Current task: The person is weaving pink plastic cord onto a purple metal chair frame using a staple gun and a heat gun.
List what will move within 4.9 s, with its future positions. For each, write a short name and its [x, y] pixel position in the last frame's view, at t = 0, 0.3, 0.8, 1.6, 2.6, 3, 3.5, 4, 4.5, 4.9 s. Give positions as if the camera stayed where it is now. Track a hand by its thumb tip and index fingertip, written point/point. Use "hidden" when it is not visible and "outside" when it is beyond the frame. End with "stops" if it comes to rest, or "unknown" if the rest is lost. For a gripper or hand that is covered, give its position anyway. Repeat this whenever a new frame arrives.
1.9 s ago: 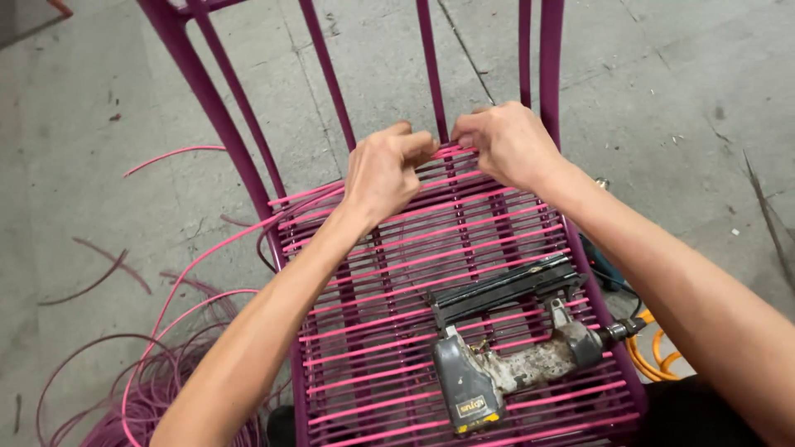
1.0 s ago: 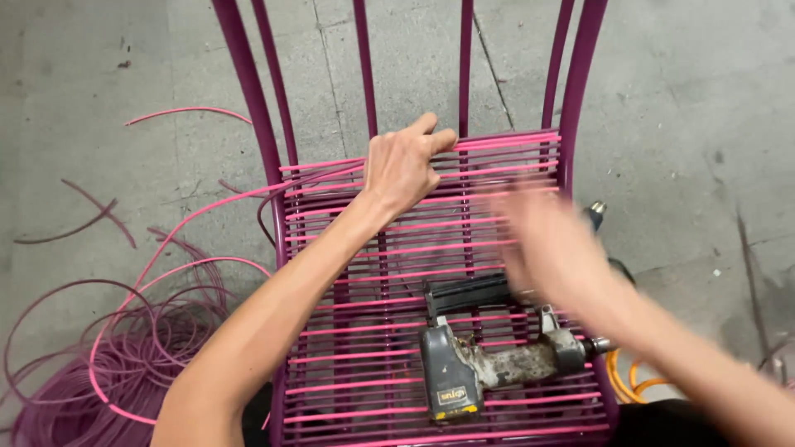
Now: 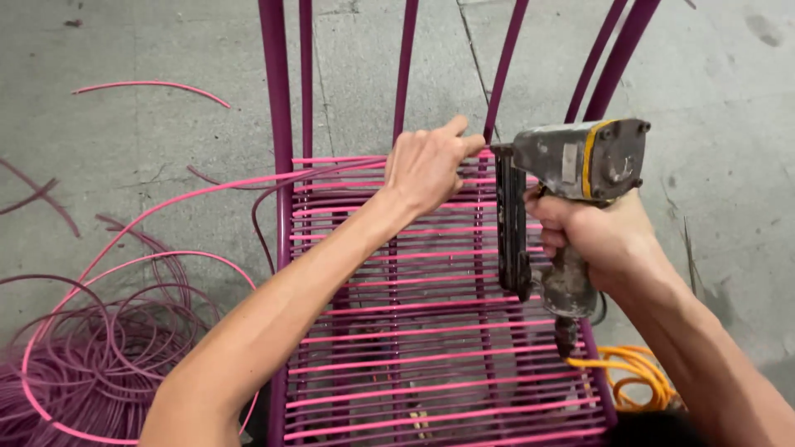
gray pneumatic staple gun: [565, 199] [559, 201] [551, 199] [580, 221] [456, 339] stops
long pink plastic cord: [276, 178] [270, 179] [272, 179] [281, 181] [278, 207] [251, 205] [273, 198] [263, 183] [267, 174] [266, 172]
long purple plastic cord: [255, 209] [250, 209] [250, 211] [254, 215] [256, 237] [257, 234] [249, 232] [233, 211] [236, 201] [229, 204]
left hand: [452, 171]/[475, 147] [450, 168]/[472, 148] [453, 169]/[470, 150] [457, 165]/[467, 153] [459, 177]/[453, 167] [376, 198]/[398, 180] [368, 184]/[394, 171] [369, 193]/[403, 171] [367, 180]/[410, 165] [368, 177]/[408, 155]
right hand: [531, 208]/[530, 192] [525, 205]/[524, 193] [518, 203]/[525, 197] [536, 209]/[542, 210] [500, 199]/[478, 162] [483, 176]/[470, 163] [433, 182]/[430, 168] [437, 174]/[428, 163] [437, 170]/[425, 161] [458, 307]/[456, 240]

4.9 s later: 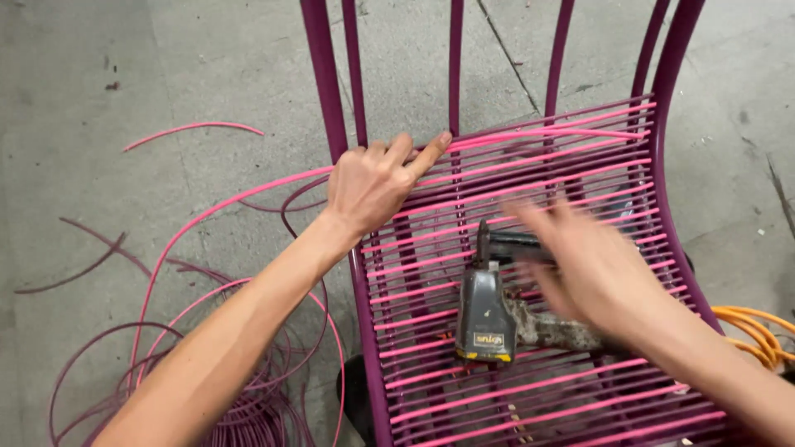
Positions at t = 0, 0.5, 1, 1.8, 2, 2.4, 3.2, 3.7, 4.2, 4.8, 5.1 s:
gray pneumatic staple gun: [515, 308] [532, 266] [543, 178] [523, 178] [515, 175] [505, 177] [503, 302] [490, 319] stops
long pink plastic cord: [313, 173] [309, 169] [315, 169] [312, 171] [313, 170] [315, 168] [306, 174] [320, 184] [299, 192] [233, 215] [239, 216]
long purple plastic cord: [284, 209] [272, 211] [276, 212] [275, 216] [275, 214] [279, 213] [278, 221] [294, 227] [293, 222] [259, 233] [240, 239]
left hand: [411, 161]/[447, 130] [405, 159]/[442, 128] [408, 160]/[445, 126] [406, 158]/[444, 123] [407, 159]/[443, 124] [405, 158]/[443, 125] [397, 155]/[434, 130] [396, 165]/[403, 138] [386, 173]/[388, 140] [319, 192]/[358, 154] [340, 195]/[363, 162]
right hand: [524, 275]/[511, 207] [566, 307]/[542, 257] [508, 201]/[505, 196] [494, 198]/[493, 199] [484, 195]/[481, 195] [475, 191]/[477, 199] [505, 348]/[494, 265] [504, 261]/[495, 248] [435, 158]/[409, 145] [411, 152]/[385, 146] [394, 157]/[379, 149]

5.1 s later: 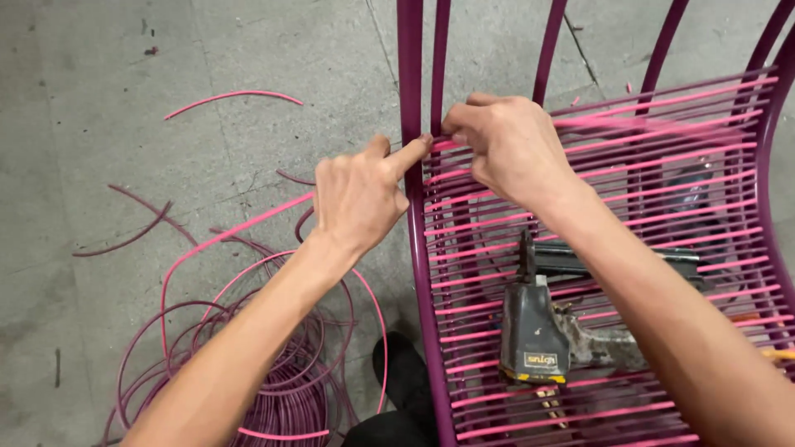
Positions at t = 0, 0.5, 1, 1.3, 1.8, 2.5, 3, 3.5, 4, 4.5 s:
gray pneumatic staple gun: [571, 317] [571, 317] [571, 317] [571, 317] [571, 317] [571, 317] [571, 317] [571, 317] [564, 290] [525, 200]
long pink plastic cord: [298, 201] [312, 204] [312, 200] [311, 200] [310, 206] [313, 188] [302, 194] stops
long purple plastic cord: [299, 226] [320, 222] [323, 215] [317, 220] [311, 228] [297, 219] [290, 223] [286, 222] [274, 221] [269, 222]
left hand: [402, 178]/[431, 142] [428, 158]/[411, 141] [426, 147]/[410, 160] [429, 144]/[410, 156] [421, 146]/[403, 163] [416, 172]/[432, 146] [416, 164]/[420, 158] [411, 164]/[420, 147] [403, 162]/[407, 146] [408, 159]/[406, 149]
right hand: [467, 138]/[451, 128] [450, 140]/[453, 130] [448, 137]/[450, 131] [449, 135]/[449, 127] [458, 138]/[447, 133] [470, 147]/[452, 137] [463, 148]/[447, 143] [569, 329]/[532, 249] [575, 342]/[563, 280] [496, 226]/[481, 210]

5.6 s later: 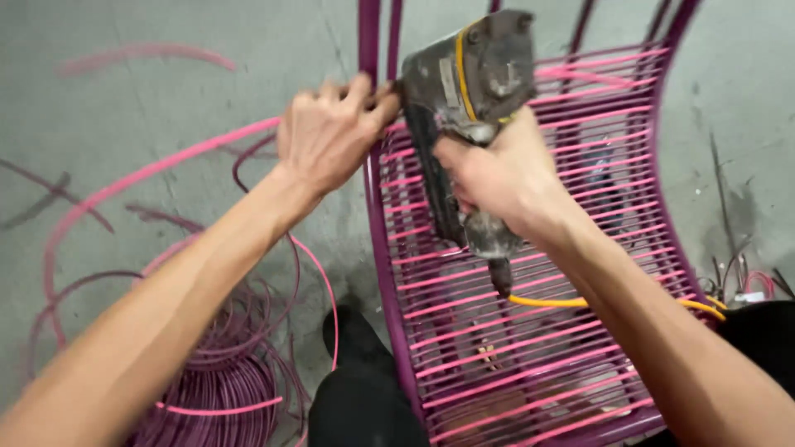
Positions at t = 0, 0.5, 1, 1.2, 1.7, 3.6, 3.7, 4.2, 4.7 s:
gray pneumatic staple gun: [470, 124] [495, 220] [547, 251] [558, 256] [571, 277] stops
cream-handled cutting shears: hidden hidden hidden hidden hidden hidden outside [399, 188] [397, 190]
long pink plastic cord: [258, 127] [253, 151] [249, 155] [256, 156] [268, 161] [267, 200] [264, 206] [247, 220] [256, 203]
long purple plastic cord: [236, 168] [247, 183] [249, 187] [254, 182] [266, 186] [280, 185] [276, 184] [259, 191] [255, 191]
left hand: [374, 114]/[385, 94] [352, 121]/[369, 103] [379, 127]/[362, 106] [366, 115]/[360, 105] [377, 104]/[352, 113] [368, 112]/[351, 107] [364, 111]/[346, 106] [359, 119]/[342, 115] [357, 118]/[343, 120]
right hand: [436, 145]/[444, 148] [498, 258]/[508, 183] [498, 297]/[505, 215] [498, 294]/[499, 222] [414, 174]/[396, 100] unknown

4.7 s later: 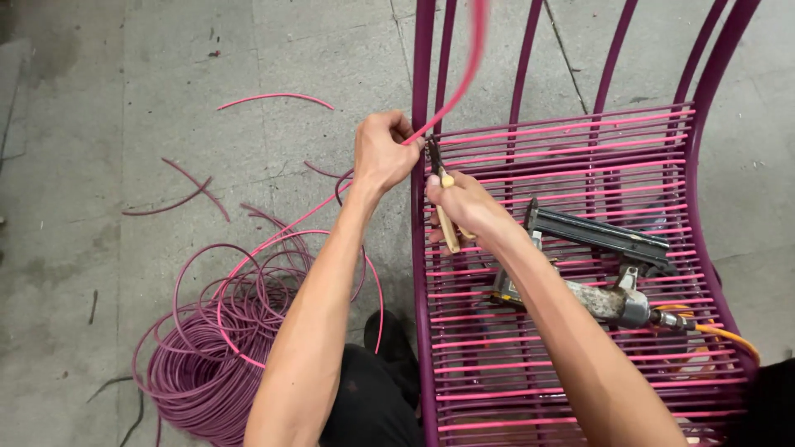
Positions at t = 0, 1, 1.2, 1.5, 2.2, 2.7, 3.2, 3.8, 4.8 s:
cream-handled cutting shears: [443, 192] [436, 196] [435, 196] [433, 192] [442, 196] [478, 239] [464, 300] [536, 343] [536, 343]
long pink plastic cord: [338, 195] [342, 178] [340, 182] [340, 176] [340, 184] [343, 184] [357, 168] [365, 178] [440, 160]
long purple plastic cord: [339, 186] [335, 187] [333, 188] [335, 186] [337, 183] [357, 178] [375, 251] [353, 186] [391, 182]
left hand: [419, 138]/[408, 140] [420, 141]/[407, 141] [420, 140]/[409, 140] [419, 140]/[408, 137] [414, 148]/[412, 142] [428, 134]/[411, 123] [433, 132]/[413, 135] [438, 135]/[411, 133] [579, 117]/[577, 111]
right hand: [428, 181]/[432, 193] [423, 177]/[424, 191] [422, 173]/[422, 192] [420, 170]/[420, 190] [424, 159]/[426, 197] [448, 219]/[465, 250] [449, 305]/[480, 294] [537, 320]/[555, 300] [647, 106]/[591, 121]

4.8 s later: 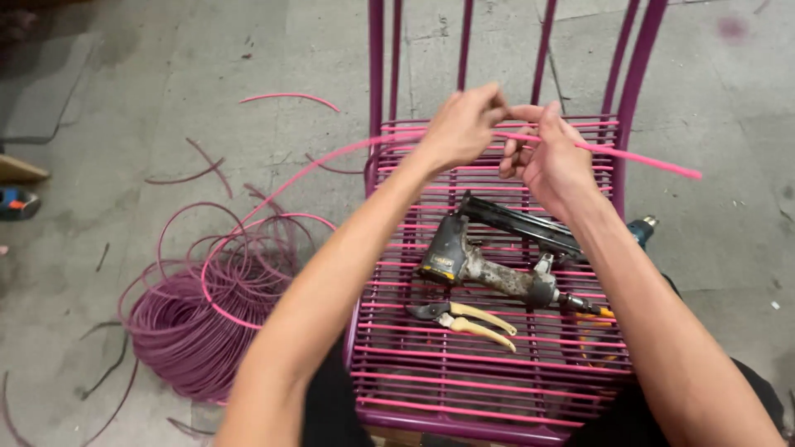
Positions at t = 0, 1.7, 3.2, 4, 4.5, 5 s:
long pink plastic cord: [379, 140] [322, 169] [387, 169] [399, 198] [396, 184] [384, 180]
long purple plastic cord: [368, 174] [402, 196] [350, 212] [503, 114] [519, 109] [510, 89]
left hand: [502, 113]/[503, 108] [167, 218]/[157, 232] [516, 161]/[492, 149] [510, 120]/[511, 143] [522, 159]/[500, 171] [505, 179]/[498, 148]

